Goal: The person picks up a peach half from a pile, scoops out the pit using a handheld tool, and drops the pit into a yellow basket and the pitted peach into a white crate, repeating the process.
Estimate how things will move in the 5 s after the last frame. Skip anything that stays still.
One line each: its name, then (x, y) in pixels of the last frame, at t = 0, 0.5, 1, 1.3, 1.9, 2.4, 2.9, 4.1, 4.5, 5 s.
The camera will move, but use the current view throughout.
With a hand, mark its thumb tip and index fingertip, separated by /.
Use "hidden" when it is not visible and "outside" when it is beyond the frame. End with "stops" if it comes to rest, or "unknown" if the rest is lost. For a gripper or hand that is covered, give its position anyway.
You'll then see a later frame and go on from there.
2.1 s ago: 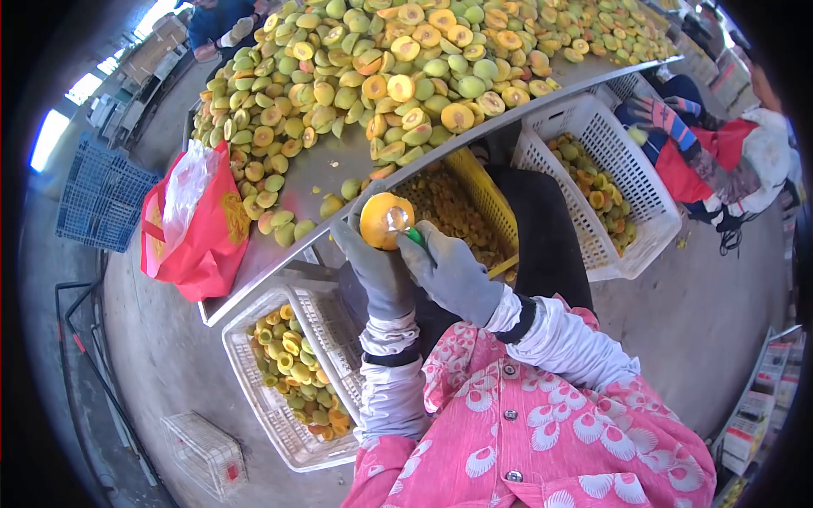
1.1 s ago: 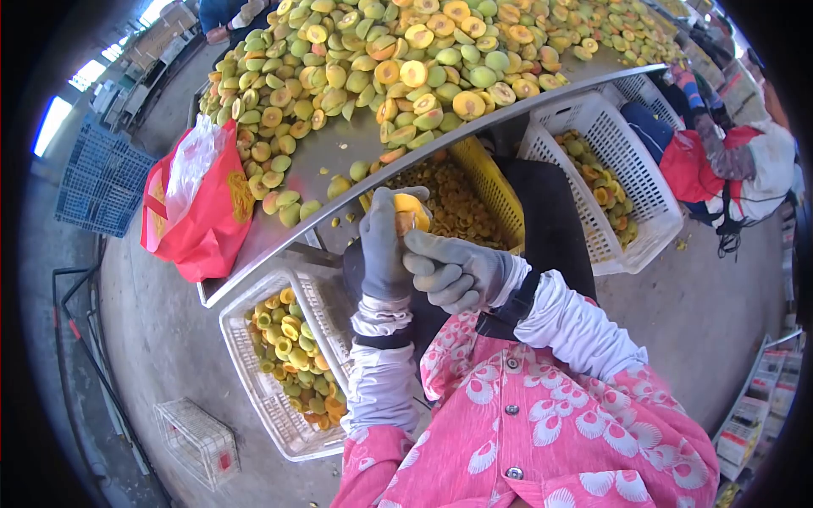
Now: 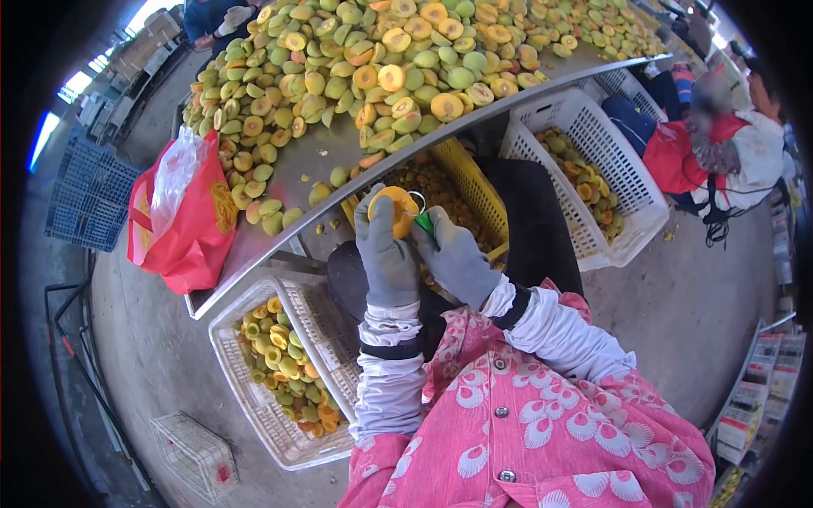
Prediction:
green-handled pitting tool: (424, 221) (464, 220) (473, 228) (477, 201) (425, 226) (410, 242) (404, 250) (448, 232) (456, 224) (423, 192)
orange peach half: (394, 211) (309, 287) hidden hidden hidden hidden hidden hidden hidden hidden
orange peach half: hidden hidden hidden (393, 101) (384, 200) (380, 226) (385, 227) (271, 317) hidden hidden
yellow peach half: hidden hidden hidden hidden hidden hidden hidden hidden (312, 102) (352, 136)
left hand: (382, 208)/(385, 190) (314, 283)/(296, 279) (391, 84)/(385, 52) (390, 109)/(383, 93) (384, 208)/(389, 187) (344, 210)/(364, 186) (344, 207)/(384, 203) (279, 295)/(271, 293) (318, 113)/(299, 103) (330, 127)/(359, 123)
right hand: (416, 230)/(427, 226) (457, 222)/(467, 222) (463, 230)/(469, 231) (464, 207)/(475, 210) (408, 233)/(413, 234) (398, 259)/(413, 240) (396, 267)/(410, 283) (440, 237)/(452, 234) (446, 229)/(452, 232) (417, 199)/(418, 206)

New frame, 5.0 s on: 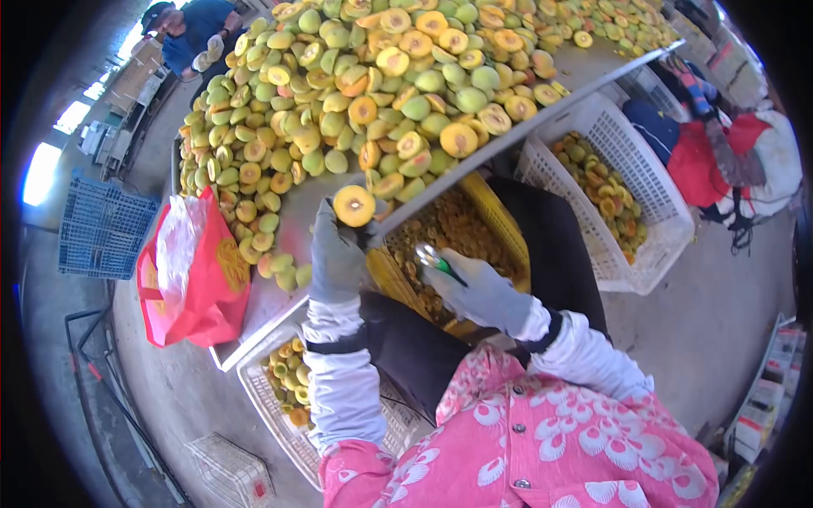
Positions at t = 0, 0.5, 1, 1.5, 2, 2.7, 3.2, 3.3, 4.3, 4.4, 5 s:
green-handled pitting tool: (440, 264) (435, 311) (432, 348) (431, 333) (430, 337) (445, 305) (473, 291) (472, 278) (408, 281) (406, 292) (410, 345)
yellow peach half: (354, 206) (410, 302) (418, 339) (419, 309) (427, 309) (397, 303) (292, 381) hidden hidden hidden hidden
yellow-green peach half: (330, 251) (330, 251) (330, 251) (330, 251) (330, 251) (330, 251) (330, 251) (330, 251) (364, 264) (377, 281) (390, 314)
left hand: (327, 200)/(360, 188) (356, 293)/(412, 267) (368, 333)/(413, 296) (384, 282)/(431, 294) (388, 284)/(437, 295) (358, 294)/(404, 280) (299, 369)/(289, 364) (303, 329)/(295, 321) (358, 258)/(368, 245) (370, 272)/(373, 253) (343, 311)/(392, 290)
right hand: (433, 277)/(435, 278) (424, 324)/(436, 312) (420, 360)/(420, 353) (417, 342)/(432, 366) (421, 339)/(438, 371) (434, 321)/(441, 308) (466, 291)/(470, 282) (475, 296)/(480, 278) (400, 296)/(409, 286) (398, 308)/(409, 293) (399, 352)/(422, 381)

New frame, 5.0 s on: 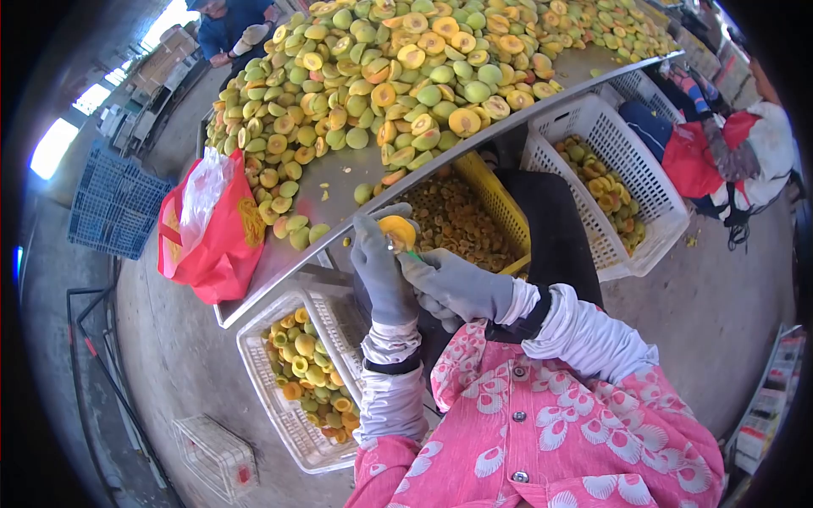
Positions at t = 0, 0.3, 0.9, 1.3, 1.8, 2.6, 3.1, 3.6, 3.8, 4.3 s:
green-handled pitting tool: (410, 254) (413, 248) (466, 250) (472, 248) (473, 252) (413, 246) (415, 266) (437, 247) (466, 234) (471, 251)
yellow-green peach half: (395, 234) (410, 232) (443, 218) (357, 266) hidden hidden hidden hidden hidden hidden
yellow-green peach half: (300, 237) (300, 237) (300, 237) (300, 237) (294, 228) (387, 231) (409, 247) (379, 241) hidden hidden
yellow-green peach half: hidden hidden hidden hidden hidden (345, 204) (345, 204) (345, 204) (345, 204) (335, 187)
left hand: (356, 216)/(399, 209) (378, 211)/(417, 212) (411, 204)/(450, 205) (344, 257)/(357, 249) (300, 225)/(293, 210) (352, 214)/(391, 201) (378, 224)/(422, 222) (356, 234)/(371, 235) (304, 288)/(295, 288) (343, 190)/(329, 187)
right hand: (400, 258)/(419, 295) (416, 247)/(434, 288) (474, 236)/(485, 267) (464, 248)/(466, 269) (465, 257)/(476, 262) (400, 255)/(401, 240) (417, 269)/(439, 307) (441, 241)/(448, 269) (458, 240)/(467, 255) (464, 255)/(475, 264)

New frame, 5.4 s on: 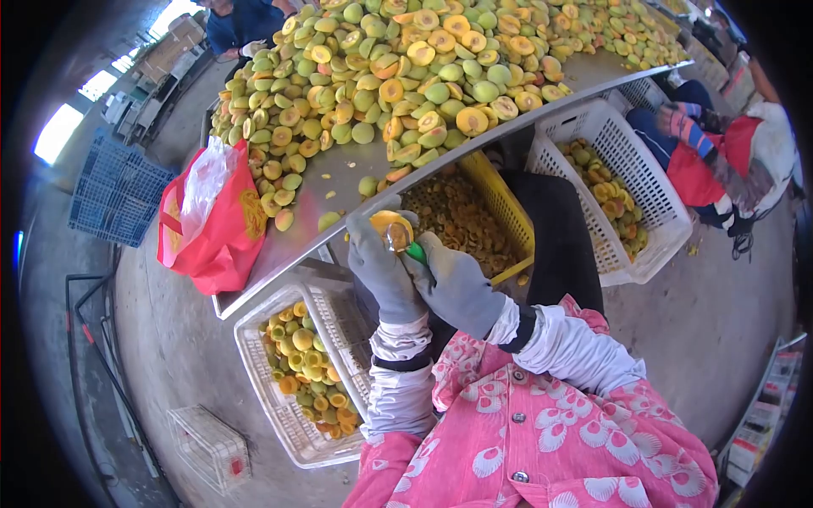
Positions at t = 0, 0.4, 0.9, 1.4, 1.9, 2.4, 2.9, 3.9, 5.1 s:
green-handled pitting tool: (414, 251) (414, 259) (453, 231) (468, 227) (465, 249) (450, 228) (418, 237) (415, 259) (439, 252)
yellow-green peach half: (391, 230) (400, 238) (403, 232) (379, 271) hidden hidden hidden hidden hidden
green peach half: (329, 221) (329, 221) (329, 221) (329, 221) (323, 217) (349, 219) (395, 224) (408, 241) (423, 234)
left hand: (351, 215)/(392, 203) (361, 213)/(403, 211) (377, 211)/(411, 213) (361, 266)/(365, 261) (329, 212)/(311, 212) (335, 188)/(331, 186) (361, 209)/(399, 198) (381, 204)/(423, 223) (388, 218)/(423, 206)
right hand: (406, 261)/(419, 252) (406, 266)/(414, 291) (446, 239)/(444, 256) (461, 228)/(472, 228) (458, 252)/(466, 250) (446, 236)/(453, 237) (409, 248)/(425, 244) (406, 259)/(422, 300) (430, 259)/(443, 261)

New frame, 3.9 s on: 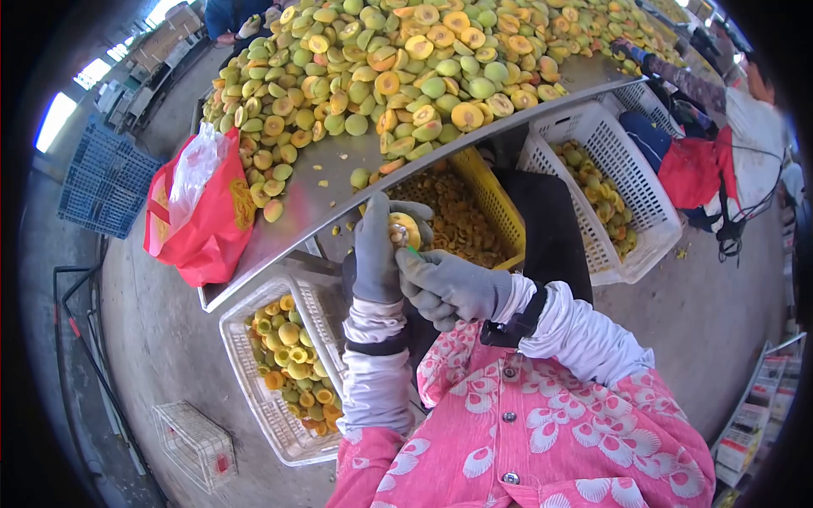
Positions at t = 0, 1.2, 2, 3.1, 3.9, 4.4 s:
green-handled pitting tool: (410, 250) (433, 245) (467, 232) (440, 219) (472, 219) (444, 198)
green peach half: (403, 232) (419, 225) (429, 199) (415, 211) hidden hidden
blushed orange peach half: hidden hidden hidden hidden (334, 99) (403, 168)
left hand: (376, 193)/(419, 214) (384, 208)/(419, 198) (423, 190)/(429, 182) (396, 209)/(406, 194) (343, 110)/(315, 98) (397, 173)/(400, 153)
right hand: (401, 250)/(417, 292) (424, 251)/(437, 254) (455, 243)/(465, 254) (420, 227)/(424, 226) (462, 223)/(469, 227) (442, 179)/(430, 202)

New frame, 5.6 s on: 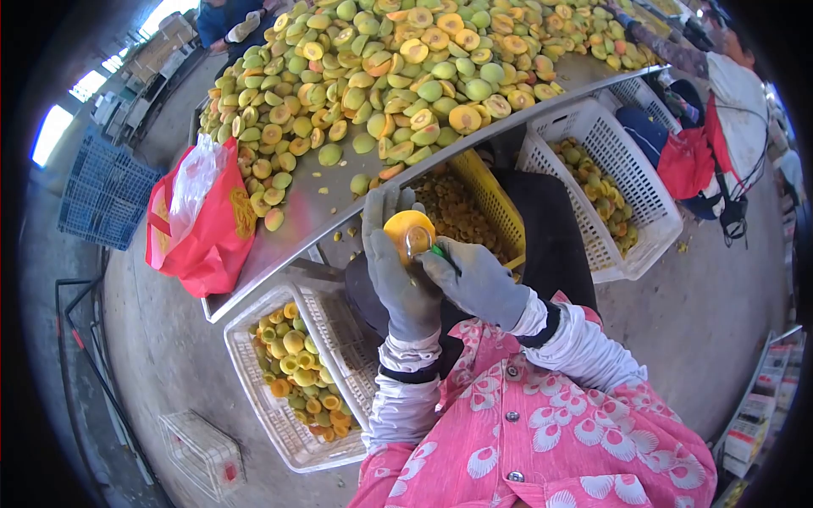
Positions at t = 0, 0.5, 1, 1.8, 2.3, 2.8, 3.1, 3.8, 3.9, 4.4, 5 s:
green-handled pitting tool: (436, 251) (431, 254) (429, 276) (434, 227) (450, 251) (444, 207) (430, 217) (428, 242) (431, 256) (440, 245) (446, 220)
green peach half: (330, 155) (330, 155) (330, 155) (330, 155) (330, 155) (373, 154) (404, 201) (421, 219) stops
left hand: (376, 237)/(381, 195) (397, 217)/(420, 199) (406, 222)/(433, 212) (402, 227)/(395, 217) (339, 184)/(326, 166) (367, 146)/(379, 140) (365, 179)/(406, 173) (404, 193)/(430, 201) (406, 190)/(434, 202) (398, 202)/(427, 205) (419, 207)/(422, 202)
right hand: (422, 260)/(430, 260) (418, 257)/(426, 289) (432, 251)/(443, 296) (433, 233)/(445, 231) (447, 256)/(455, 251) (439, 214)/(445, 217) (421, 222)/(430, 229) (433, 234)/(445, 286) (433, 230)/(444, 284) (444, 233)/(452, 271) (443, 232)/(456, 228)

